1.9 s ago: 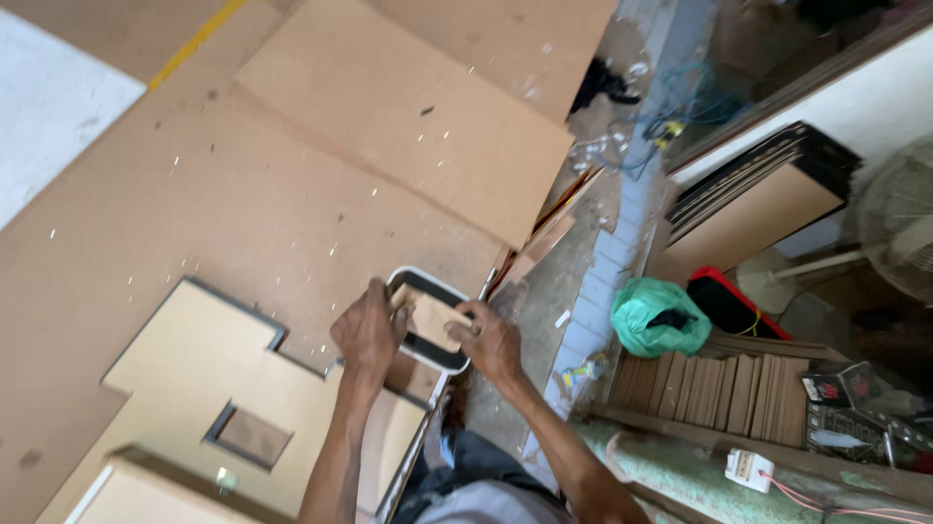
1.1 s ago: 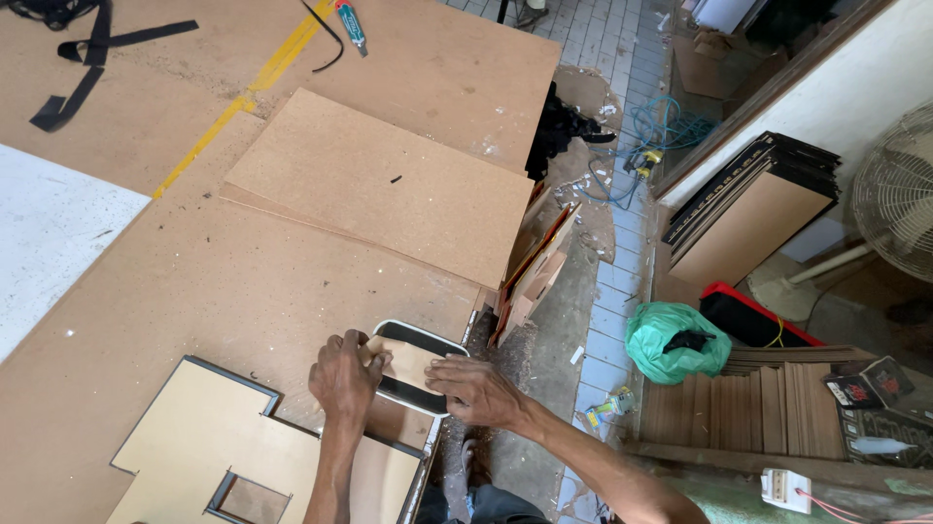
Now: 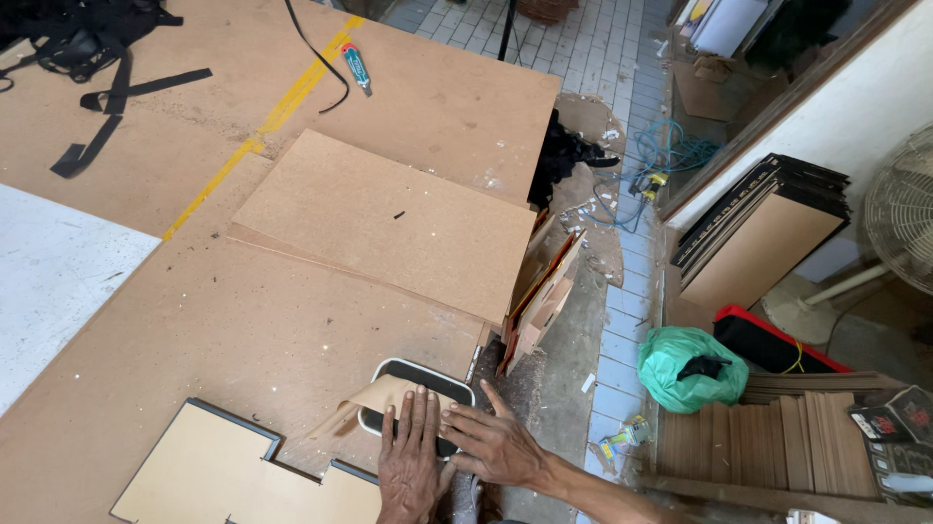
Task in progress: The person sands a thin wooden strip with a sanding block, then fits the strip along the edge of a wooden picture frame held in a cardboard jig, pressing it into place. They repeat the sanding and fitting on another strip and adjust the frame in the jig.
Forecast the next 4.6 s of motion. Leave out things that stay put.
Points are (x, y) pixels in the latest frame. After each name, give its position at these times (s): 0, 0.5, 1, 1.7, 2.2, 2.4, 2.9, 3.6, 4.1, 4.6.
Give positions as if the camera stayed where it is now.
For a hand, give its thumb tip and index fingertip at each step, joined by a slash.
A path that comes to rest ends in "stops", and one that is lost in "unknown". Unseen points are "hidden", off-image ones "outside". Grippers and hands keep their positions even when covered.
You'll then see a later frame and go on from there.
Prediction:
brown paper tape strip: (373, 397) (366, 396) (357, 406) (389, 395) (387, 391) (386, 390) (459, 409) (512, 427) (489, 429) outside
left hand: (462, 462)/(430, 393) (440, 460)/(403, 381) (423, 455)/(398, 386) (472, 457)/(445, 397) (473, 461)/(428, 382) (471, 456)/(428, 381) (478, 450)/(437, 386) (457, 438)/(444, 388) (476, 463)/(446, 397) outside
right hand: (451, 466)/(442, 428) (430, 485)/(424, 409) (428, 486)/(417, 416) (464, 426)/(464, 393) (455, 416)/(466, 405) (454, 412)/(463, 405) (520, 439)/(525, 435) (581, 446)/(577, 440) (538, 459)/(537, 449) outside

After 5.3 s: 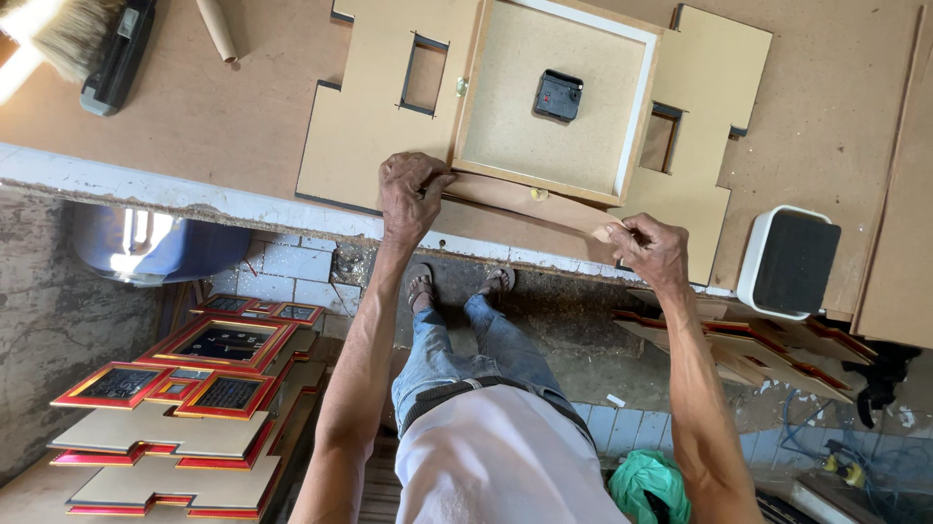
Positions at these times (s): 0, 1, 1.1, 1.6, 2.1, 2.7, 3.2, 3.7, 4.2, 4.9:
left hand: (457, 171)/(448, 166) (466, 166)/(451, 163) (466, 167)/(450, 165) (462, 171)/(448, 161) (463, 171)/(449, 159) (462, 172)/(449, 160) (465, 169)/(451, 155) (496, 182)/(501, 164) (467, 174)/(472, 158) (533, 180)/(538, 169)
right hand: (611, 226)/(618, 229) (614, 216)/(621, 216) (615, 215)/(623, 215) (618, 215)/(625, 216) (611, 217)/(624, 215) (613, 212)/(635, 210) (568, 202)/(581, 179) (565, 200)/(578, 187) (591, 203)/(588, 186) (534, 188)/(562, 181)

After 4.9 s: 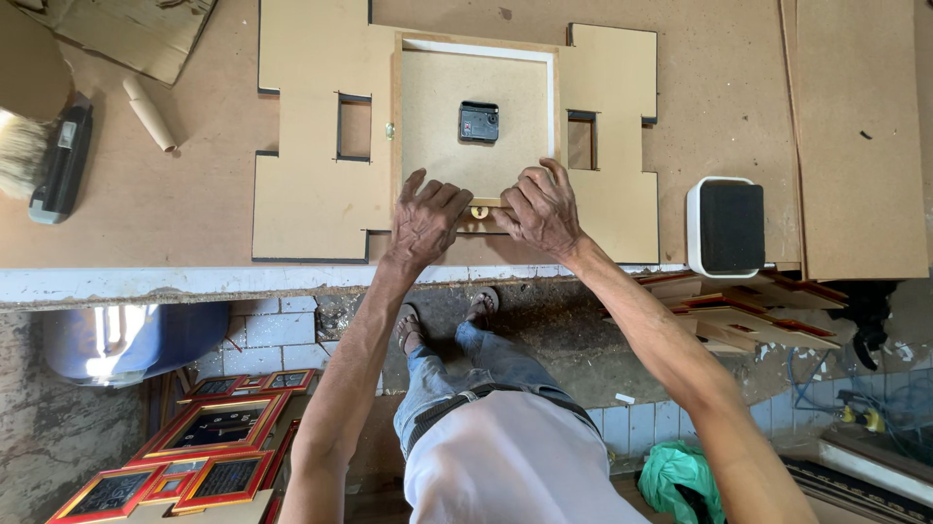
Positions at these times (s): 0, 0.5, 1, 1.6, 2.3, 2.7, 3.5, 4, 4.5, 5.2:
left hand: (473, 198)/(476, 187) (469, 200)/(473, 185) (478, 206)/(476, 179) (458, 200)/(456, 176) (420, 207)/(428, 187) (483, 249)/(489, 211) (465, 219)/(463, 183) (464, 214)/(464, 194) (496, 254)/(494, 215) (467, 241)/(460, 195)
right hand: (475, 205)/(500, 194) (470, 205)/(492, 194) (473, 199)/(481, 188) (503, 205)/(507, 177) (500, 201)/(505, 191) (473, 258)/(471, 217) (482, 223)/(496, 189) (467, 214)/(473, 204) (473, 253)/(472, 232) (528, 249)/(530, 222)

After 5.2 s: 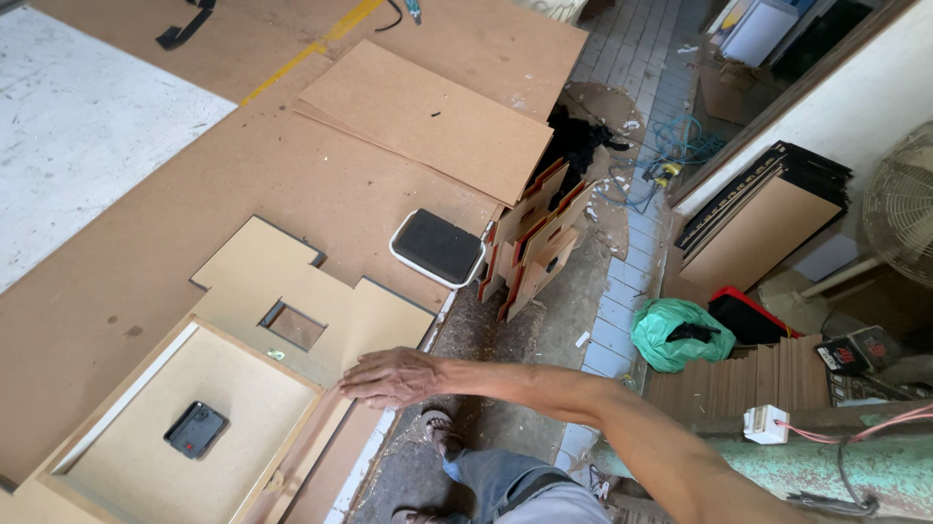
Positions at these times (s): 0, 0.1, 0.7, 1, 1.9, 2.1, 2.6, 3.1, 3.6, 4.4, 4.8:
brown paper tape strip: (302, 456) (305, 451) (276, 481) (275, 488) hidden hidden hidden hidden hidden hidden hidden
left hand: (304, 476)/(253, 463) (303, 461)/(256, 451) (331, 416)/(309, 400) (324, 399)/(310, 395) (325, 397)/(349, 358) (327, 398)/(336, 376) (345, 386)/(342, 372) (347, 372)/(338, 370) (348, 378)/(341, 365) (346, 370)/(339, 364) (347, 375)/(342, 371)
right hand: (353, 412)/(331, 396) (351, 412)/(329, 395) (359, 401)/(347, 389) (349, 406)/(330, 394) (465, 416)/(453, 387) (505, 419)/(492, 385) (775, 178)/(849, 84) (812, 154)/(855, 52) (806, 117)/outside (778, 98)/outside (683, 104)/(676, 1)

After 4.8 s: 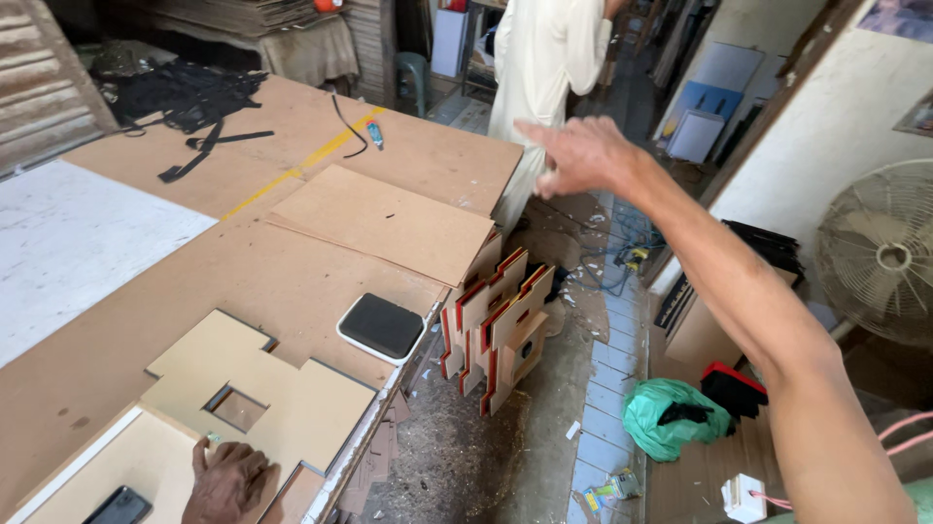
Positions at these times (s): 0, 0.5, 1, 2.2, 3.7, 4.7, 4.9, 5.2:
wooden clock frame with box back: (153, 480) (153, 480) (128, 492) (120, 515) (72, 521) (79, 495) stops
left hand: (278, 457)/(274, 455) (286, 440)/(277, 440) (213, 470)/(197, 454) outside outside (445, 395)/(442, 391) (442, 375)/(438, 371) (365, 389)/(357, 385)
right hand: (544, 192)/(522, 123) (428, 401)/(406, 368) (227, 510)/(225, 441) (280, 470)/(279, 428) (285, 480)/(310, 458) (492, 394)/(486, 389) (461, 357)/(454, 350) (413, 345)/(402, 335)

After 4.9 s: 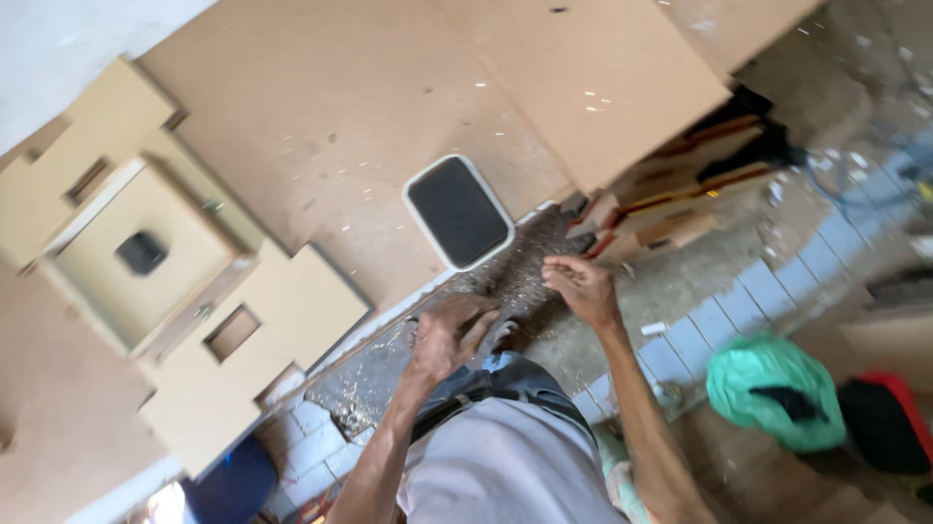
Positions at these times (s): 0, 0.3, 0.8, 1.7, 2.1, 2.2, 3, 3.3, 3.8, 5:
curled brown paper tape strip: outside outside outside (388, 283) (481, 280) (494, 273) (514, 269) (554, 270) (533, 289) (452, 267)
left hand: (492, 318)/(491, 307) (390, 296)/(385, 285) outside (333, 281)/(359, 277) (448, 256)/(483, 252) (475, 252)/(498, 245) (518, 226)/(546, 240) (543, 266)/(563, 251) (544, 272)/(550, 257) (428, 251)/(425, 230)
right hand: (547, 276)/(546, 260) (489, 244)/(483, 222) (363, 305)/(357, 292) (371, 282)/(375, 257) (486, 275)/(491, 250) (496, 288)/(504, 251) (515, 263)/(523, 248) (555, 280)/(561, 261) (537, 308)/(549, 294) (469, 277)/(473, 267)

